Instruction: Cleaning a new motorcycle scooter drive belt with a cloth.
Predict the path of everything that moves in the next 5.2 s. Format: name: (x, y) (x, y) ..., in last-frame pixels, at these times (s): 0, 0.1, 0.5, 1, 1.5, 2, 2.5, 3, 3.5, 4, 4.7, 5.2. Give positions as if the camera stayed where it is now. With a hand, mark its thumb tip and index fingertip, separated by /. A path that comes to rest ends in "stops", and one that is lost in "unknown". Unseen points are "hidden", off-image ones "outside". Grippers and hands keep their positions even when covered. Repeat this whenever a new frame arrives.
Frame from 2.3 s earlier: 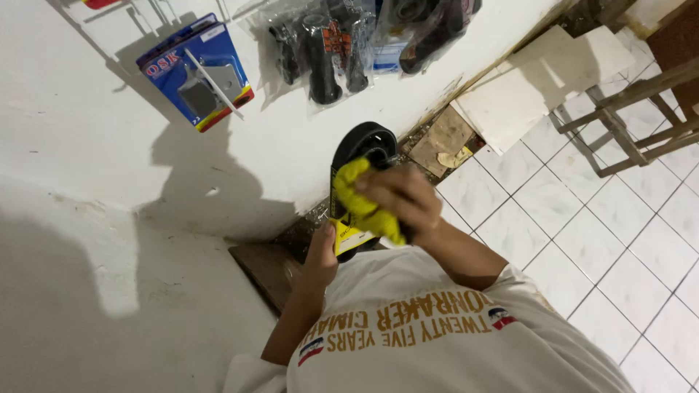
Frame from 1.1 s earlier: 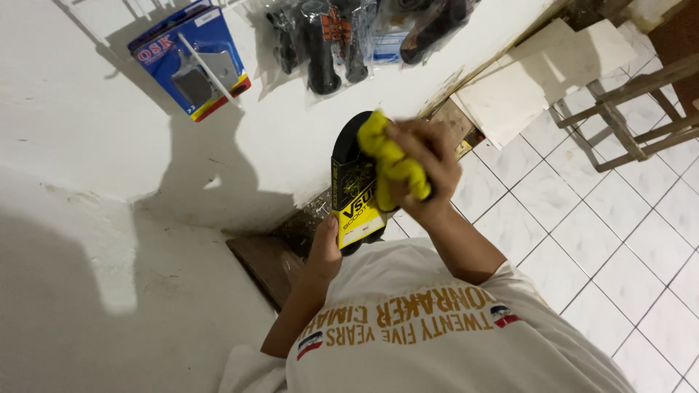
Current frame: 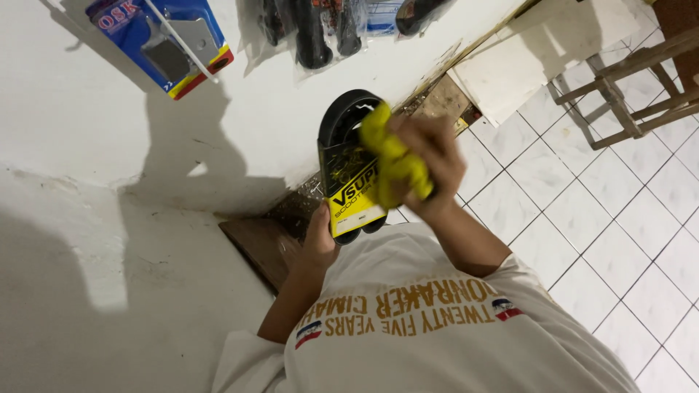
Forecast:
black scooter belt in yellow and black sleeve: (353, 169) (347, 165) (341, 164) (346, 160) (359, 162) (335, 157) (321, 149) (348, 161) (365, 169) (330, 152) (343, 157) (358, 166)
yellow cloth: (393, 159) (355, 198) (365, 226) (397, 192) (414, 171) (370, 201) (374, 223) (388, 177) (408, 153) (359, 233) (365, 218) (392, 149)
left hand: (323, 207)/(349, 200) (319, 207)/(340, 189) (303, 196)/(331, 182) (307, 189)/(339, 176) (319, 197)/(353, 185) (298, 189)/(332, 177) (286, 182)/(318, 166) (305, 192)/(339, 183) (322, 195)/(350, 187) (292, 186)/(333, 176) (307, 193)/(336, 179) (318, 196)/(345, 189)
right hand: (391, 148)/(399, 115) (366, 210)/(371, 169) (364, 229)/(365, 206) (395, 204)/(391, 170) (412, 187)/(411, 147) (384, 219)/(372, 186) (381, 241)/(363, 207) (388, 183)/(390, 154) (395, 170)/(402, 132) (362, 237)/(348, 216) (365, 236)/(359, 203) (385, 164)/(390, 123)

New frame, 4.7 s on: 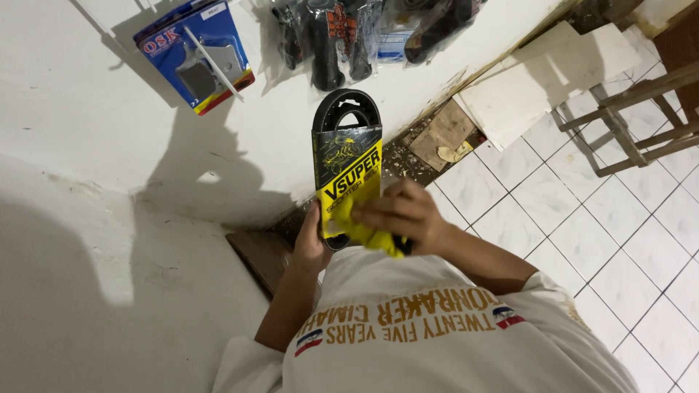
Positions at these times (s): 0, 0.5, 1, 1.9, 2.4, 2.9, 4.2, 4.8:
black scooter belt in yellow and black sleeve: (348, 170) (362, 180) (356, 171) (368, 182) (363, 175) (361, 173) (309, 159) (304, 162)
yellow cloth: (367, 227) (395, 162) (359, 253) (391, 165) (369, 209) (377, 254) (353, 258) (383, 207)
left hand: (313, 203)/(341, 191) (323, 207)/(349, 201) (317, 204)/(349, 197) (334, 209)/(357, 213) (333, 210)/(356, 200) (326, 204)/(356, 199) (304, 214)/(330, 190) (301, 213)/(326, 183)
right hand: (367, 244)/(362, 212) (387, 176)/(393, 139) (359, 252)/(345, 239) (378, 190)/(385, 148) (364, 224)/(361, 199) (379, 251)/(366, 239) (362, 257)/(355, 234) (376, 216)/(377, 192)

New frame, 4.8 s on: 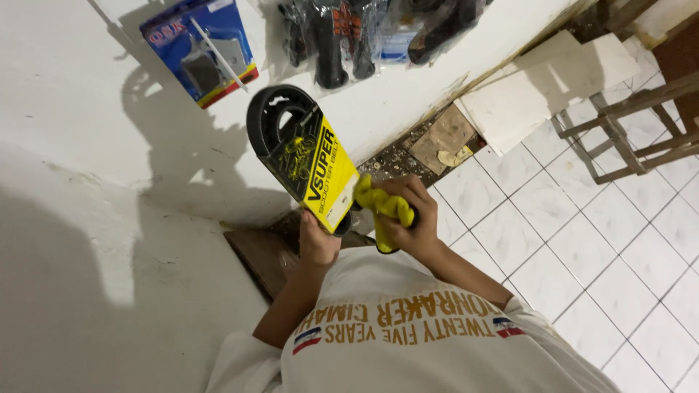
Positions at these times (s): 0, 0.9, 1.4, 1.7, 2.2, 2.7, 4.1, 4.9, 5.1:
black scooter belt in yellow and black sleeve: (306, 162) (300, 163) (299, 165) (297, 165) (306, 167) (324, 172) (351, 176) (355, 181) (353, 185)
yellow cloth: (383, 209) (384, 202) (375, 225) (378, 206) (380, 201) (386, 202) (351, 228) (361, 211) (388, 184)
left hand: (301, 213)/(327, 183) (294, 217)/(318, 179) (297, 218)/(322, 183) (294, 219)/(317, 182) (305, 222)/(329, 187) (313, 221)/(340, 200) (327, 238)/(350, 203) (334, 211)/(356, 206) (331, 222)/(356, 208)
right hand: (377, 217)/(378, 193) (379, 214)/(381, 186) (373, 230)/(369, 198) (376, 223)/(374, 187) (377, 211)/(376, 176) (382, 211)/(384, 181) (340, 232)/(345, 211) (354, 223)/(359, 192) (380, 201)/(387, 152)

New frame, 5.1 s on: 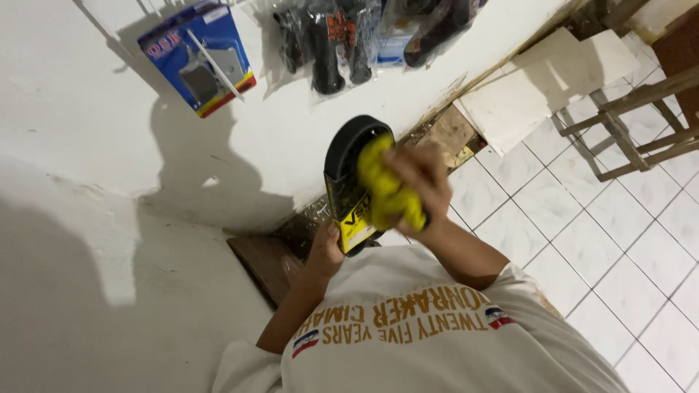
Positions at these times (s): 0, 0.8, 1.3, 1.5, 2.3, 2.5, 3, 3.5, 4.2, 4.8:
yellow cloth: (390, 187) (358, 224) (403, 161) (346, 229) (346, 213) (400, 150) (367, 200) (363, 198) (348, 220) (403, 156)
left hand: (333, 225)/(358, 211) (336, 226)/(359, 211) (337, 227)/(357, 229) (336, 222)/(356, 216) (332, 222)/(356, 217) (343, 224)/(355, 222) (332, 223)/(356, 220) (333, 223)/(355, 214) (334, 220)/(358, 212) (331, 223)/(355, 220)
right hand: (382, 204)/(388, 155) (348, 231)/(349, 203) (393, 158)/(402, 120) (343, 230)/(336, 210) (330, 219)/(336, 193) (392, 143)/(399, 112) (366, 223)/(365, 186) (356, 228)/(353, 193) (337, 229)/(338, 204) (394, 149)/(404, 123)

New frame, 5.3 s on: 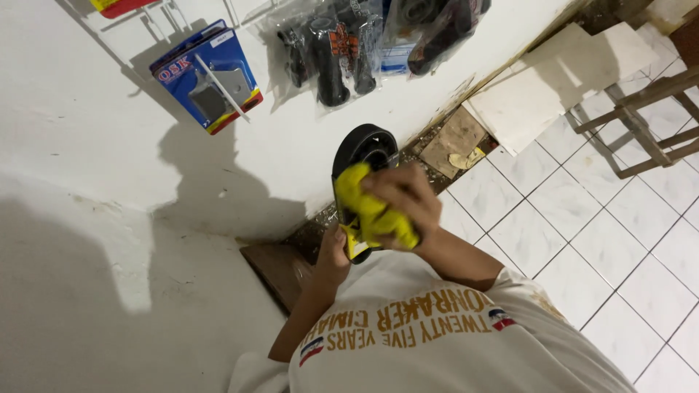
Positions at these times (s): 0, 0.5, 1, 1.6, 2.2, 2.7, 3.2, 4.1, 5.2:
black scooter belt in yellow and black sleeve: (362, 193) (358, 197) (358, 196) (348, 192) (363, 196) (365, 190) (366, 196) (347, 186) (322, 173)
yellow cloth: (372, 206) (388, 177) (391, 179) (368, 211) (404, 178) (359, 237) (406, 178) (362, 233) (374, 259)
left hand: (342, 229)/(362, 221) (341, 230)/(362, 220) (338, 228)/(361, 219) (325, 229)/(349, 217) (343, 234)/(363, 237) (355, 234)/(367, 220) (347, 232)/(368, 224) (328, 229)/(362, 216) (319, 225)/(343, 199)
right hand: (375, 196)/(382, 160) (373, 210)/(378, 167) (393, 168)/(401, 145) (362, 220)/(359, 199) (392, 175)/(403, 148) (358, 244)/(355, 217) (394, 178)/(400, 152) (365, 248)/(363, 234) (376, 267)/(374, 252)

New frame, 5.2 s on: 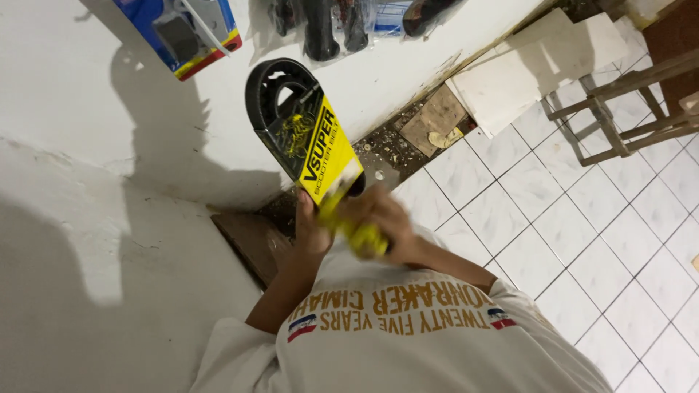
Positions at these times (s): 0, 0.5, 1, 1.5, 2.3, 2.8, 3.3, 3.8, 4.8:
black scooter belt in yellow and black sleeve: (304, 138) (301, 136) (305, 145) (340, 156) (364, 160) (363, 177) (365, 189) (383, 204) (353, 181)
yellow cloth: (356, 229) (365, 219) (387, 183) (377, 243) (378, 221) (397, 174) (428, 149) (407, 128) (379, 192)
left hand: (298, 193)/(325, 168) (299, 190)/(329, 170) (289, 196)/(318, 164) (339, 182)/(323, 151) (342, 192)/(342, 157) (350, 194)/(343, 156) (355, 207)/(338, 167) (366, 215)/(363, 187) (338, 187)/(344, 171)
right hand: (357, 237)/(356, 222) (358, 238)/(369, 213) (388, 183)/(392, 169) (372, 252)/(370, 226) (372, 241)/(370, 206) (384, 184)/(393, 155) (415, 154)/(418, 128) (402, 140)/(393, 124) (370, 204)/(369, 182)

